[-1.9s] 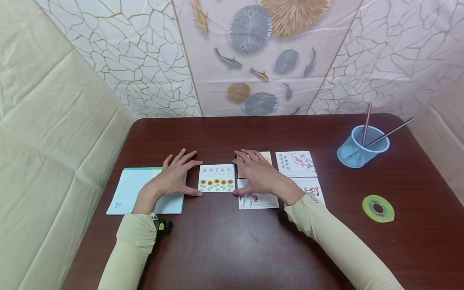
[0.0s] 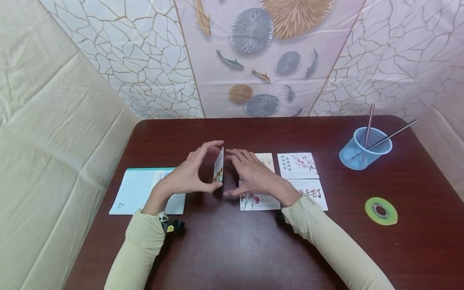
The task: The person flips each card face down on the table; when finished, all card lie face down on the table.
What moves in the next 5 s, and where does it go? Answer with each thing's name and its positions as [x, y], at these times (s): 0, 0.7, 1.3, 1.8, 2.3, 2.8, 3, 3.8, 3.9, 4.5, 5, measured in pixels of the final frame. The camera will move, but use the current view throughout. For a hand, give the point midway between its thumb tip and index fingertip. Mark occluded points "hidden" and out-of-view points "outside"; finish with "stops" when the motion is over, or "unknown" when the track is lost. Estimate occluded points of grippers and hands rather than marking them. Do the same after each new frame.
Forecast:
sunflower card with white back: [219, 168] [219, 169] [215, 172] [215, 177] [215, 179] [219, 183] stops
left hand: [227, 164] [219, 162] [206, 168] [206, 177] [207, 179] [213, 171] [223, 169] [245, 163] [246, 164] [248, 161] [247, 160]
right hand: [230, 175] [229, 177] [238, 176] [238, 178] [238, 179] [255, 166] [271, 161] [275, 161] stops

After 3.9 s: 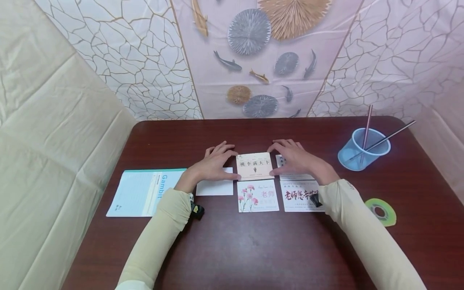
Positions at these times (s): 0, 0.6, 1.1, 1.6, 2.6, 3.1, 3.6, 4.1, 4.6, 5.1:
beige card with black Chinese characters: [254, 166] [258, 164] [258, 165] [262, 164] [265, 163] [268, 161] [262, 161] [259, 167] stops
left hand: [244, 165] [246, 162] [245, 161] [262, 161] [266, 157] [260, 148] [248, 152] [246, 163] stops

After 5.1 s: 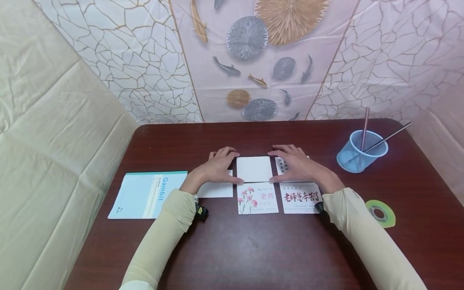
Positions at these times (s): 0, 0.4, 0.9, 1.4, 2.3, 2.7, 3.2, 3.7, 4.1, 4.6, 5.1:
beige card with black Chinese characters: [254, 169] [269, 169] stops
plum blossom card with white back: [286, 169] [286, 169] [286, 169] [301, 166] [297, 163] [296, 163] [293, 163] [292, 160] [294, 155] [292, 157] [296, 164]
left hand: [246, 167] [249, 164] [281, 164] [287, 164] [292, 162] [296, 163] [294, 163] [299, 159] [297, 145] [284, 151] [285, 163]
right hand: [274, 166] [298, 167] [308, 165] [309, 165] [305, 164] [303, 163] [298, 162] [299, 163] [294, 163] [305, 163] [313, 164]

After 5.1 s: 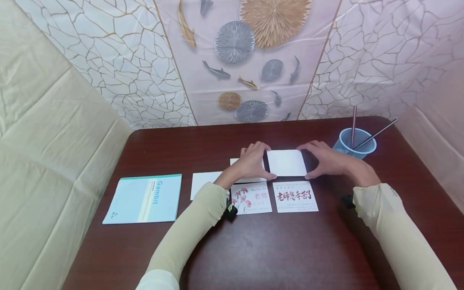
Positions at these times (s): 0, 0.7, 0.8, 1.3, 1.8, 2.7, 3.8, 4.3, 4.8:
pink carnation card with white back: [252, 197] [252, 197] [252, 197] [252, 197] [252, 197] [251, 198] [251, 194] [252, 189] [249, 187]
left hand: [277, 162] [277, 165] [277, 165] [266, 164] [240, 194] [243, 197] [244, 195] [255, 189] [257, 188]
right hand: [304, 162] [304, 164] [304, 164] [295, 164] [264, 191] [266, 193] [266, 193] [262, 190] [262, 186]

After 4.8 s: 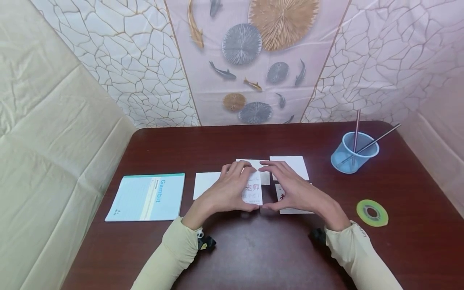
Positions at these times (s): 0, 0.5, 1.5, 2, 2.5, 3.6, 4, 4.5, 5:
pink carnation card with white back: [252, 188] [252, 181] [257, 181] [257, 193] [257, 201] [246, 192] stops
left hand: [261, 188] [264, 179] [254, 173] [245, 193] [244, 200] [263, 194] [282, 197] [284, 198] [287, 201]
right hand: [265, 187] [263, 187] [268, 189] [278, 192] [276, 199] [309, 195] [313, 195] [313, 196] [315, 199]

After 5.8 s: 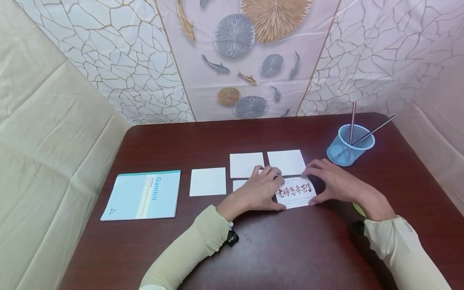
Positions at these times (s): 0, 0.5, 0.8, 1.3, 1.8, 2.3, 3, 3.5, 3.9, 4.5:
white card with red calligraphy: [295, 192] [299, 195] [298, 192] [297, 189] [296, 188] [294, 189] [293, 188] [299, 177] [297, 178] [294, 181]
left hand: [287, 196] [292, 198] [291, 193] [295, 189] [298, 188] [299, 189] [299, 189] [314, 175] [312, 174] [302, 171]
right hand: [308, 190] [310, 193] [309, 192] [307, 190] [305, 188] [306, 190] [304, 190] [296, 192] [294, 190] [301, 187]

